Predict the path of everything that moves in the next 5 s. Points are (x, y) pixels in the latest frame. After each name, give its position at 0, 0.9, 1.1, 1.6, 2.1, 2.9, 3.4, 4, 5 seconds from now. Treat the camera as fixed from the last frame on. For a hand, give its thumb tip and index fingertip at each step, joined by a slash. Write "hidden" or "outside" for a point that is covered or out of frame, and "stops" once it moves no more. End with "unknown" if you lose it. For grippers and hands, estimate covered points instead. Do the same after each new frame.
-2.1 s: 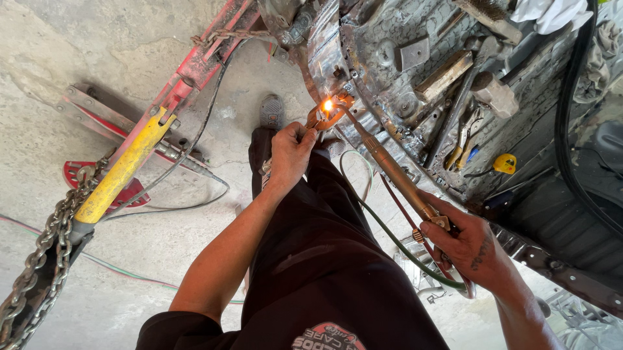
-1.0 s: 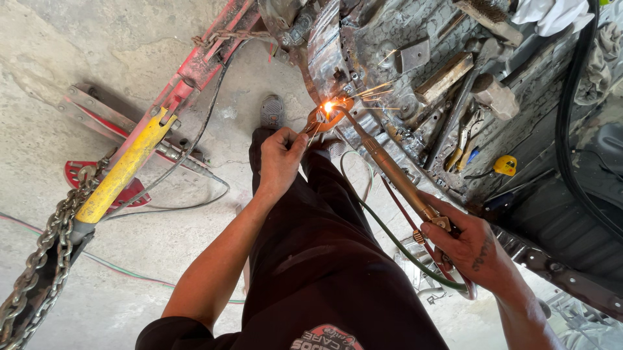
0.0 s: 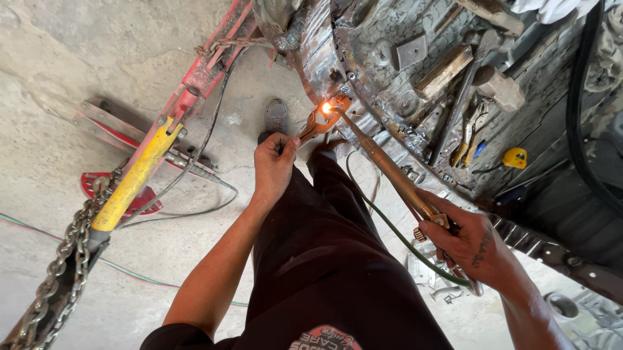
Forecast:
brass gas welding torch: (398, 180) (406, 217) (410, 221) (418, 225) (405, 215) (414, 202) (385, 193) (378, 182) (377, 181)
thin filler wire: (301, 134) hidden hidden hidden hidden (267, 131) (291, 133) (287, 137) (283, 135)
left hand: (297, 138)/(293, 151) (256, 148)/(256, 152) (252, 147)/(251, 149) (262, 143)/(260, 144) (268, 147)/(267, 150) (261, 145)/(261, 148) (282, 147)/(280, 147) (278, 149)/(278, 151) (270, 151)/(270, 153)
right hand: (420, 223)/(420, 188) (434, 293)/(433, 251) (432, 293)/(430, 254) (434, 291)/(432, 254) (418, 283)/(421, 248) (413, 274)/(426, 243) (384, 244)/(396, 215) (380, 229)/(390, 200) (379, 228)/(389, 199)

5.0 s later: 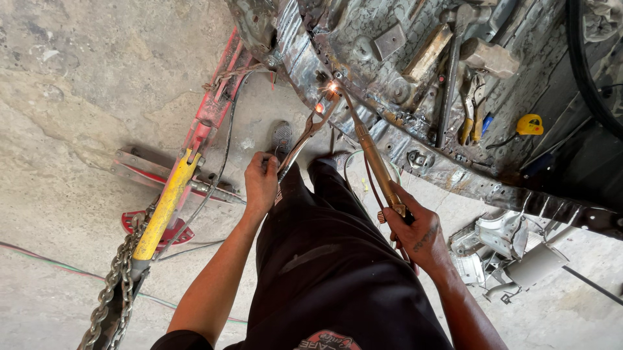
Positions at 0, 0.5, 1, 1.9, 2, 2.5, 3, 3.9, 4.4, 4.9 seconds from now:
thin filler wire: (283, 142) (283, 140) (297, 136) (308, 128) stops
left hand: (274, 159)/(274, 161) (273, 157)/(274, 159) (287, 158)/(287, 162) (298, 162)/(299, 166) stops

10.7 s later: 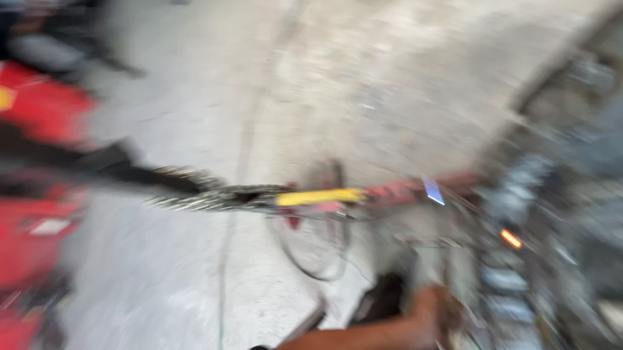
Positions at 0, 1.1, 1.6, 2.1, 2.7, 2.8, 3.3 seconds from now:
brass gas welding torch: hidden (411, 264) (391, 258) (358, 282) (335, 297) (340, 308) outside
left hand: (452, 279)/(463, 286) (427, 264)/(430, 253) (397, 237)/(410, 239) (355, 274)/(361, 280) (332, 287)/(336, 293) (336, 297)/(342, 305) outside
right hand: (512, 329)/(537, 319) outside outside outside outside outside outside

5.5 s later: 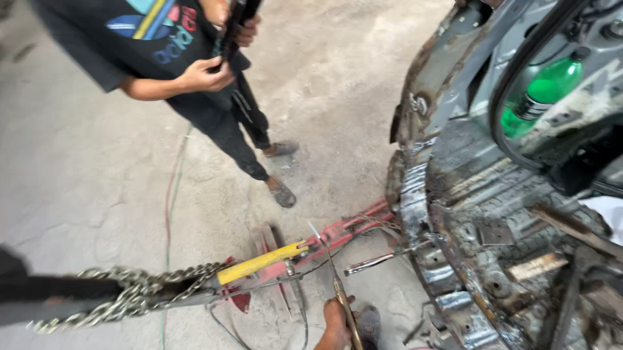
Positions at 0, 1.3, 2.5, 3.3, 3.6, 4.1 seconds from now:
brass gas welding torch: (343, 297) (338, 279) (336, 279) (341, 278) (336, 281) (332, 277)
small yellow-handled hammer: hidden (459, 256) (472, 253) (478, 291) (493, 313) (469, 257)
left hand: (337, 284)/(345, 286) (338, 268)/(346, 268) (337, 270)/(346, 270) (336, 261)/(343, 264) (337, 265)/(345, 271) (338, 271)/(342, 274)

